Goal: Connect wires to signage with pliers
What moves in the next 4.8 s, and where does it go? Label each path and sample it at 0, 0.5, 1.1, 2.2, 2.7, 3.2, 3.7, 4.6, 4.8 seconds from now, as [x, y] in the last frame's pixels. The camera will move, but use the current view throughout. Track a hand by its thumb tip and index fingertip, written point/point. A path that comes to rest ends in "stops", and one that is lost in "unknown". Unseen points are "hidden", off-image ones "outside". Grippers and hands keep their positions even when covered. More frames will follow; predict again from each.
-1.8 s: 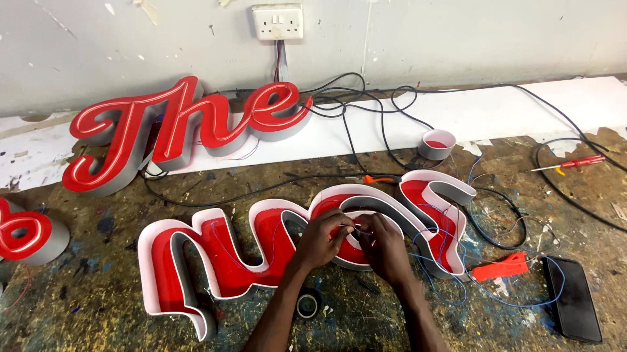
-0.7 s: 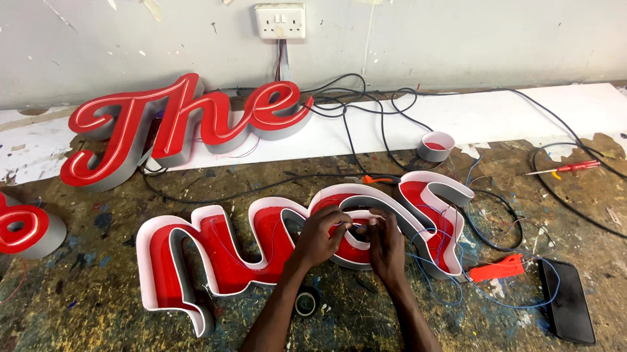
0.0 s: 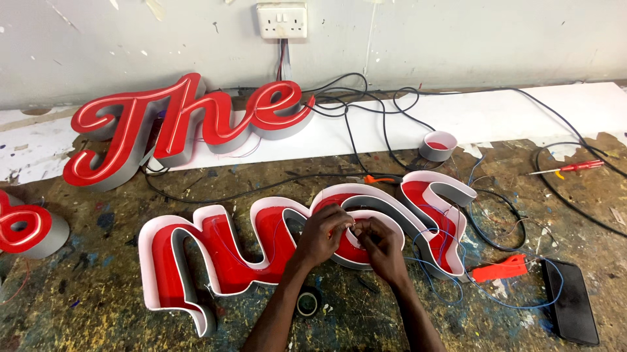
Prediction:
right hand: [357, 229]/[352, 227] [360, 229]/[358, 220] [363, 223]/[356, 227] [355, 225]/[352, 224] [357, 231]/[357, 225] [358, 227]/[354, 228] [359, 225]/[363, 221] [352, 232]/[355, 222] [355, 228]/[356, 222]

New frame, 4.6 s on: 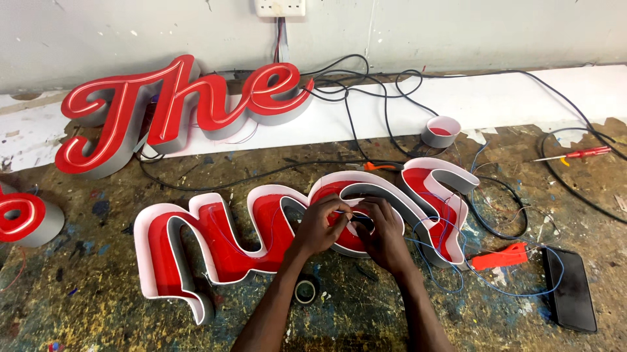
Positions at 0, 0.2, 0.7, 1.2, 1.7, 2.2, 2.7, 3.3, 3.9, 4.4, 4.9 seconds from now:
thin blue wire: [355, 215] [354, 213] [355, 216] [352, 210] [352, 212] [353, 213] [353, 215] [355, 217] [357, 201] [369, 189] [373, 180]
left hand: [347, 209]/[353, 213] [347, 213]/[353, 215] [350, 213]/[357, 215] [348, 209]/[351, 209] [348, 209]/[353, 211] [349, 211]/[354, 214] [349, 213]/[355, 215] [351, 216]/[355, 219] [332, 197]/[335, 196] [325, 186]/[323, 166] [346, 175]/[349, 171]
right hand: [352, 222]/[355, 212] [355, 218]/[356, 212] [357, 218]/[356, 220] [362, 212]/[366, 208] [356, 214]/[354, 214] [352, 224]/[349, 217] [355, 217]/[351, 218] [356, 216]/[352, 218] [379, 217]/[377, 209] [413, 201]/[410, 195] [403, 197]/[400, 189]

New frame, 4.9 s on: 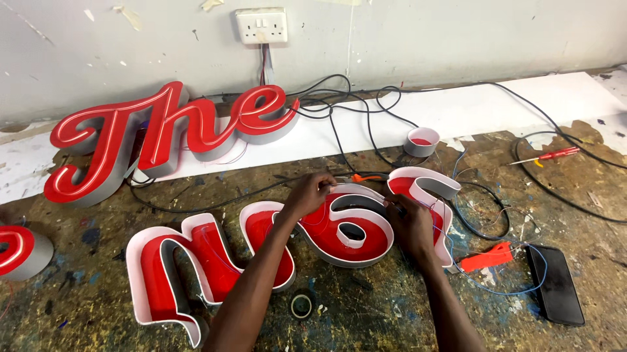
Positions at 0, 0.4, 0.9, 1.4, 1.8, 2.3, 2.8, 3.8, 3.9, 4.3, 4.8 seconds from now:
open-backed red and white script sign letters: [284, 244] [284, 244] [284, 244] [284, 244] [284, 244] [284, 244] [284, 244] [292, 235] [289, 233] [278, 227] [277, 226]
thin blue wire: [361, 192] [372, 191] [377, 196] [377, 200] [411, 218] [431, 232] [426, 236] [414, 244] [407, 244] [400, 242] [407, 236]
left hand: [335, 188]/[337, 184] [337, 188]/[337, 186] [336, 193]/[332, 196] [334, 199]/[333, 200] [334, 202]/[332, 202] [335, 201]/[332, 202] [389, 221]/[397, 214] [398, 242]/[399, 240] [391, 242]/[391, 242] [388, 242]/[387, 241] [388, 245]/[385, 244]
right hand: [390, 207]/[387, 199] [405, 208]/[403, 203] [412, 215]/[411, 206] [419, 227]/[405, 219] [442, 224]/[440, 207] [457, 239]/[452, 234] [448, 248]/[445, 241] [430, 252]/[424, 250] [421, 252]/[417, 250] [414, 246]/[408, 246] [430, 240]/[425, 239]

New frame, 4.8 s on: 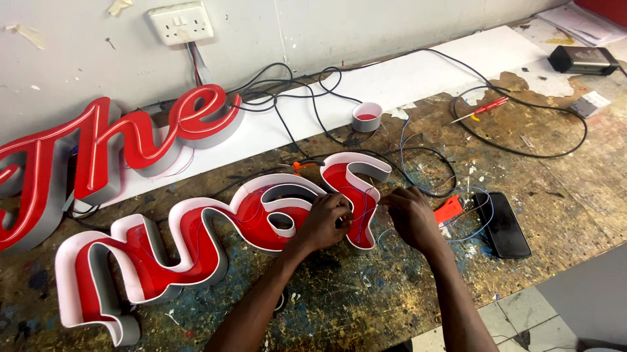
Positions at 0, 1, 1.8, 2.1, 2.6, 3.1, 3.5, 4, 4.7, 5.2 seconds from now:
thin blue wire: [364, 210] [363, 209] [361, 203] [357, 201] [356, 197] [352, 195] [355, 199] [359, 201] [360, 209] [355, 210]
left hand: [349, 223]/[346, 223] [352, 226]/[352, 225] [351, 220]/[348, 225] [352, 220]/[350, 223] [353, 217]/[351, 223] [325, 203]/[332, 189] [332, 204]/[338, 198] [337, 209]/[345, 208] [348, 210]/[350, 212] [345, 212]/[348, 211]
right hand: [385, 209]/[381, 209] [372, 204]/[369, 198] [378, 199]/[373, 194] [360, 202]/[363, 202] [361, 202]/[365, 201] [366, 202]/[367, 198] [366, 205]/[366, 197] [371, 200]/[375, 190] [371, 197]/[376, 189] [359, 209]/[357, 206]

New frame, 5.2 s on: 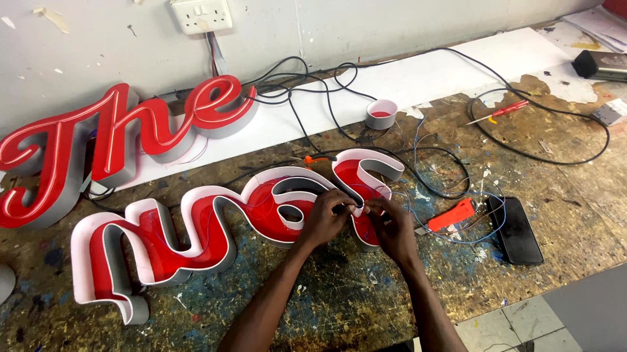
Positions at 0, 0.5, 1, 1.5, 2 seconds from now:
thin blue wire: [364, 203] [358, 204] [357, 204] [354, 206] [345, 197]
left hand: [354, 206]/[357, 204] [351, 205]/[353, 203] [348, 206]/[349, 207] [350, 213]/[349, 210] [280, 182]/[285, 171]
right hand: [369, 203]/[367, 200] [348, 219]/[344, 208] [358, 210]/[356, 206] stops

